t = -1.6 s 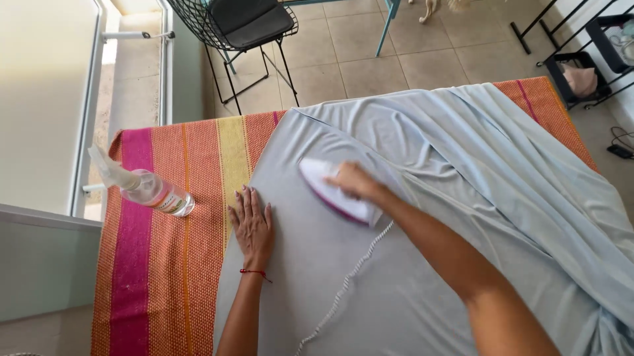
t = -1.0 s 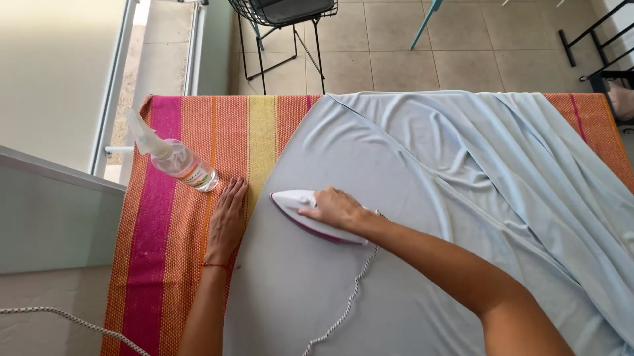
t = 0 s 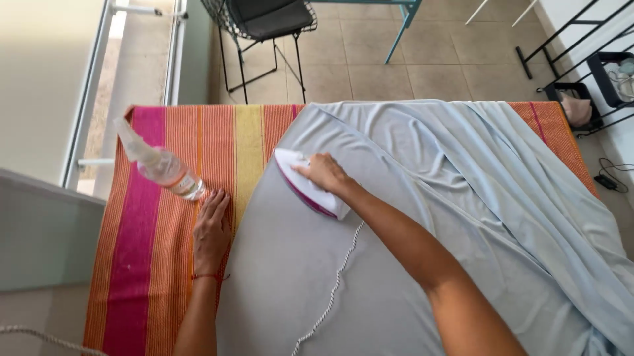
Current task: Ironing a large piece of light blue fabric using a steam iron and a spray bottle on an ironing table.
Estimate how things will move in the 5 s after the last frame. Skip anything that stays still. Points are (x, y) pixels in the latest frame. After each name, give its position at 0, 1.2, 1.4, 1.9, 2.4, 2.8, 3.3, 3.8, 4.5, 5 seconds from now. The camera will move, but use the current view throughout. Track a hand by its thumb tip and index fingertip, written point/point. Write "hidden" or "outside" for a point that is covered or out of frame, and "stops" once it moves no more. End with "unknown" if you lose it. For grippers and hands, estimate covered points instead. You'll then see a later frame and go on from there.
white and magenta steam iron: (311, 184) (313, 170) (310, 189) (309, 162) (324, 151) (331, 140) (341, 174) (368, 186) (390, 202) (396, 203)
left hand: (222, 215)/(230, 197) (220, 215)/(228, 195) (221, 214)/(228, 196) (222, 211)/(228, 193) (222, 213)/(229, 193) (222, 214)/(229, 195) (288, 191)/(288, 170) (313, 170)/(309, 153) stops
right hand: (293, 170)/(312, 174) (298, 158)/(316, 163) (294, 183)/(310, 188) (288, 152)/(308, 159) (308, 135)/(326, 140) (316, 127)/(334, 131) (329, 155)/(348, 163) (357, 169)/(373, 179) (380, 183)/(396, 191) (383, 196)/(395, 204)

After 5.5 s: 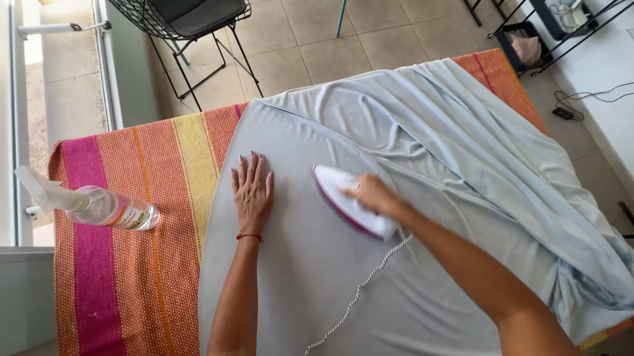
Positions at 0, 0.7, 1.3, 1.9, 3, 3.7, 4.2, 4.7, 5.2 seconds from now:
white and magenta steam iron: (354, 202) (359, 192) (406, 223) (357, 208) (310, 218) (317, 204) (357, 200) (379, 200) (361, 250)
large light blue fabric: (404, 210) (404, 210) (404, 210) (402, 208) (396, 218) (393, 229) stops
left hand: (273, 173)/(262, 157) (203, 254)/(185, 252) (223, 228)/(205, 230) (208, 218)/(204, 226) (206, 219)/(204, 226) (258, 210)/(252, 195) (293, 202)/(277, 184) (293, 202)/(277, 182) (291, 255)/(279, 233)
right hand: (340, 194)/(358, 199) (345, 180)/(367, 190) (408, 218)/(408, 211) (346, 206)/(358, 202) (300, 211)/(314, 207) (308, 191)/(322, 187) (345, 186)/(359, 187) (369, 187)/(383, 190) (356, 247)/(370, 240)

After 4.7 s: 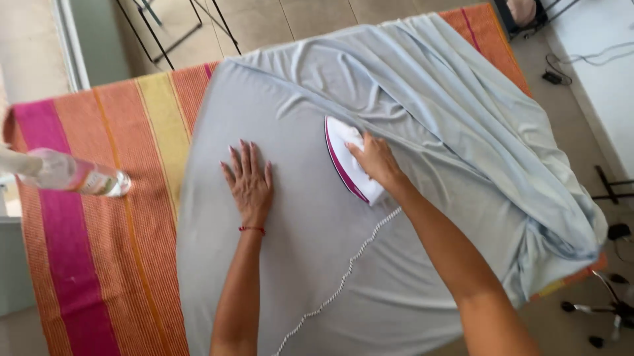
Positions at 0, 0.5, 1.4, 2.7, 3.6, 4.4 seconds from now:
white and magenta steam iron: (355, 160) (338, 210) (344, 209) (323, 279) (306, 299) (355, 306)
left hand: (268, 164)/(251, 144) (267, 217)/(255, 196) (329, 341)/(322, 323) (286, 313)/(284, 291) (248, 291)/(242, 267) (257, 291)/(243, 268)
right hand: (345, 147)/(359, 150) (333, 207)/(347, 200) (333, 203)/(346, 195) (314, 271)/(330, 262) (298, 297)/(313, 282) (351, 309)/(368, 297)

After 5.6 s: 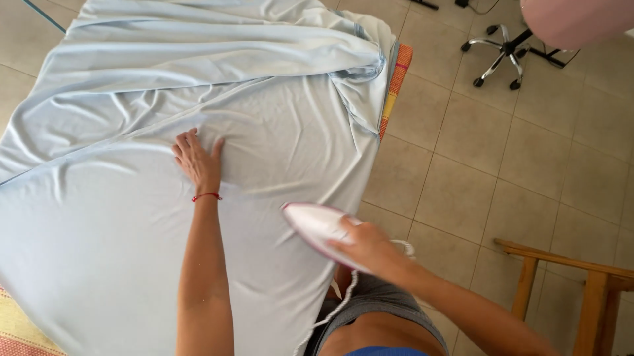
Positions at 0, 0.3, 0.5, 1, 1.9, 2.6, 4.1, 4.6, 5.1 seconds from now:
white and magenta steam iron: (327, 234) (396, 221) (401, 222) (378, 199) (358, 182) (334, 144) (303, 107) (299, 109) (289, 131)
large light blue fabric: (193, 168) (197, 157) (199, 149) (215, 120) (216, 112) (209, 115) (194, 135) (192, 139) (187, 143)
left hand: (222, 142)/(196, 132) (196, 127)/(190, 132) (208, 126)/(198, 123) (257, 73)/(258, 74) (349, 89)/(334, 90) (323, 76)/(327, 70) (231, 89)/(224, 93) stops
right hand: (328, 242)/(340, 224) (395, 219)/(403, 220) (399, 216)/(407, 218) (384, 209)/(385, 209) (352, 194)/(360, 193) (332, 141)/(343, 140) (295, 98)/(308, 99) (289, 96)/(303, 99) (286, 115)/(297, 114)

